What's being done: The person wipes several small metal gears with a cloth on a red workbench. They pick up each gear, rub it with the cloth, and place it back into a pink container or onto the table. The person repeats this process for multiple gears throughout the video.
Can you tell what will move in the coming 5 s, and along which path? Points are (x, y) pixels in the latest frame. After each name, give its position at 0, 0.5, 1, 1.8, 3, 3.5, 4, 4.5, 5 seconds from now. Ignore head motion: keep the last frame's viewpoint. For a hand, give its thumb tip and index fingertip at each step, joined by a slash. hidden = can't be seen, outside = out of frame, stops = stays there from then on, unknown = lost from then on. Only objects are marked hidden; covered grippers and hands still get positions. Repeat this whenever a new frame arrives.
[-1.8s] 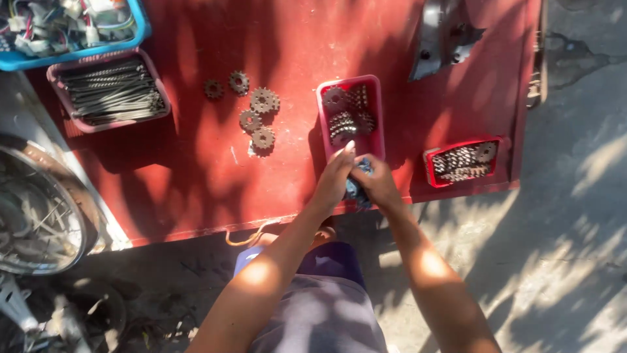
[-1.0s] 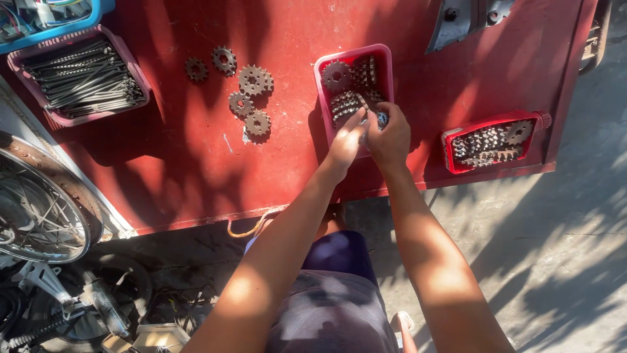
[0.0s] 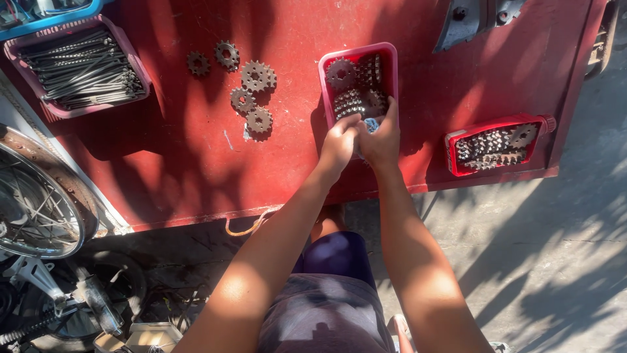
blue-grey cloth rag: (370, 126) (371, 125) (366, 128) (360, 133) (262, 132) (286, 100) (256, 112) (229, 133) (83, 286)
left hand: (359, 127)/(361, 114) (360, 115)/(359, 107) (353, 117)/(354, 100) (353, 123)/(348, 101) (248, 127)/(258, 124) (241, 100)/(240, 92) (244, 99)/(252, 92) (215, 114)/(208, 108) (83, 182)/(91, 155)
right hand: (361, 125)/(391, 97) (363, 125)/(373, 102) (356, 123)/(376, 102) (352, 127)/(370, 107) (249, 135)/(265, 107) (294, 91)/(313, 85) (248, 102)/(253, 101) (224, 135)/(221, 136) (80, 285)/(75, 292)

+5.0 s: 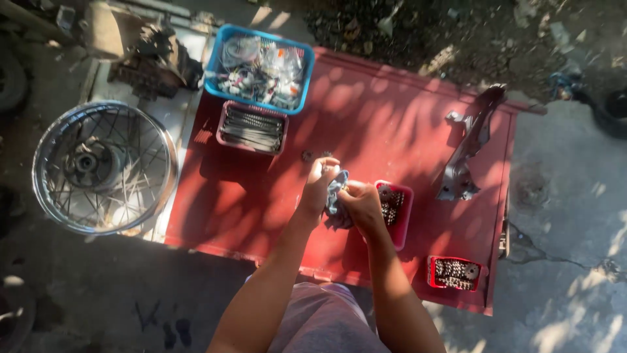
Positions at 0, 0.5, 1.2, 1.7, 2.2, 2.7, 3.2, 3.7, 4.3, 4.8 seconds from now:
blue-grey cloth rag: (337, 196) (352, 177) (319, 168) (296, 182) (293, 199) (313, 187) (352, 173) (364, 169) (372, 153) (364, 154)
left hand: (337, 167)/(336, 162) (313, 156)/(317, 151) (302, 167)/(305, 152) (291, 157)/(313, 152) (290, 154)/(310, 147) (316, 147)/(328, 147) (343, 154)/(351, 153) (350, 142)/(360, 136) (350, 135)/(368, 151) (350, 129)/(374, 120)
right hand: (332, 197)/(331, 198) (361, 180)/(361, 176) (310, 169)/(329, 158) (291, 191)/(294, 174) (283, 191)/(289, 183) (308, 184)/(312, 178) (350, 156)/(355, 151) (352, 171)/(355, 158) (369, 149)/(370, 152) (364, 159)/(361, 159)

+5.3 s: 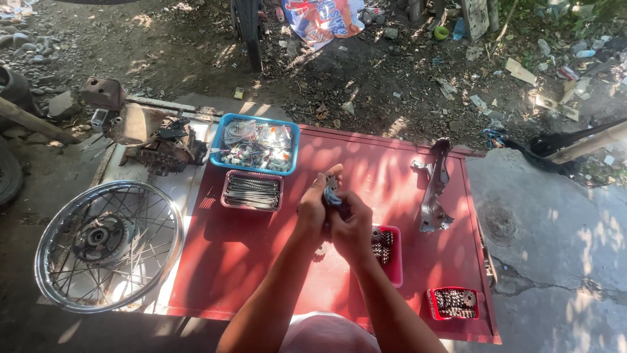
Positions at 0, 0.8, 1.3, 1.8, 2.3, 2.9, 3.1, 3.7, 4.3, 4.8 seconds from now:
blue-grey cloth rag: (331, 199) (349, 189) (368, 194) (355, 198) (338, 188) (335, 206) (352, 198) (367, 202) (368, 240) (346, 211)
small rusty metal gear: (331, 183) (338, 185) (337, 192) (333, 190) (333, 188) (334, 186) (338, 195) (350, 198) hidden hidden
left hand: (320, 173)/(337, 168) (339, 165)/(352, 164) (318, 173)/(336, 171) (320, 172)/(330, 173) (328, 162)/(339, 166) (344, 155)/(337, 154) (333, 174)/(339, 169) (340, 180)/(350, 176) (354, 199)/(365, 193) (333, 188)/(347, 182)
right hand: (329, 204)/(325, 202) (347, 193)/(346, 188) (377, 184)/(372, 190) (354, 189)/(361, 183) (327, 194)/(332, 184) (330, 216)/(329, 202) (346, 210)/(347, 200) (363, 202)/(363, 192) (367, 215)/(358, 219) (338, 213)/(336, 206)

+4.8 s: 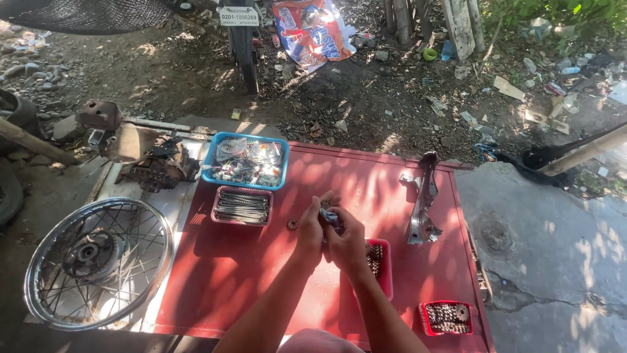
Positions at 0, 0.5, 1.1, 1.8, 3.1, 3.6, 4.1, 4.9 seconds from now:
blue-grey cloth rag: (331, 218) (324, 201) (327, 207) (330, 202) (313, 212) (327, 205) (328, 205) (295, 218)
left hand: (318, 196)/(333, 190) (306, 194)/(317, 185) (315, 193)/(331, 184) (315, 193)/(330, 185) (302, 184)/(318, 176) (311, 189)/(324, 182) (315, 200)/(322, 189) (283, 188)/(300, 179)
right hand: (324, 220)/(321, 213) (321, 202)/(320, 192) (317, 211)/(323, 201) (309, 207)/(312, 216) (304, 212)/(303, 206) (321, 199)/(323, 195) (321, 204)/(322, 200) (284, 213)/(284, 215)

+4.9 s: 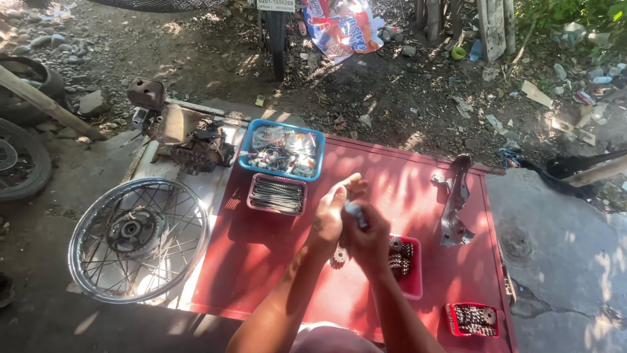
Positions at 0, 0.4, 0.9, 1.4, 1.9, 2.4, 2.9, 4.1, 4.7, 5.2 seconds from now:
blue-grey cloth rag: (355, 215) (352, 200) (347, 226) (361, 227) (384, 202) (377, 201) (368, 212) (367, 209) (367, 212) (369, 201)
small rusty metal gear: hidden hidden (338, 202) (356, 203) hidden hidden hidden hidden hidden hidden
left hand: (346, 184)/(359, 176) (337, 197)/(345, 179) (325, 190)/(342, 181) (342, 188)/(359, 180) (369, 191)/(382, 183) (373, 178)/(383, 174) (353, 179)/(367, 175) (365, 182)/(376, 176) (356, 177)/(371, 175) (351, 184)/(366, 192)
right hand: (344, 209)/(343, 211) (351, 209)/(346, 192) (341, 230)/(339, 217) (350, 234)/(351, 221) (373, 201)/(380, 192) (368, 201)/(374, 193) (359, 214)/(359, 206) (365, 202)/(363, 207) (359, 215)/(358, 207) (360, 196)/(360, 193)

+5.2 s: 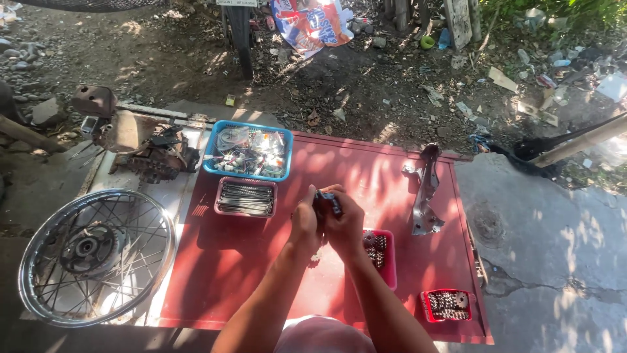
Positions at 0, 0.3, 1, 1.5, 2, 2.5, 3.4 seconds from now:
blue-grey cloth rag: (328, 204) (322, 215) (313, 218) (319, 214) (337, 211) (329, 219) (321, 236)
left hand: (312, 187)/(329, 194) (311, 188)/(336, 189) (315, 190)/(341, 191) (320, 190)/(339, 186) (325, 196)/(337, 198) (328, 185)/(343, 182) (325, 202)/(349, 206)
right hand: (320, 200)/(319, 197) (312, 222)/(311, 216) (315, 232)/(313, 211) (318, 227)/(316, 209) (331, 212)/(340, 203) (321, 225)/(320, 214) (317, 244)/(322, 226)

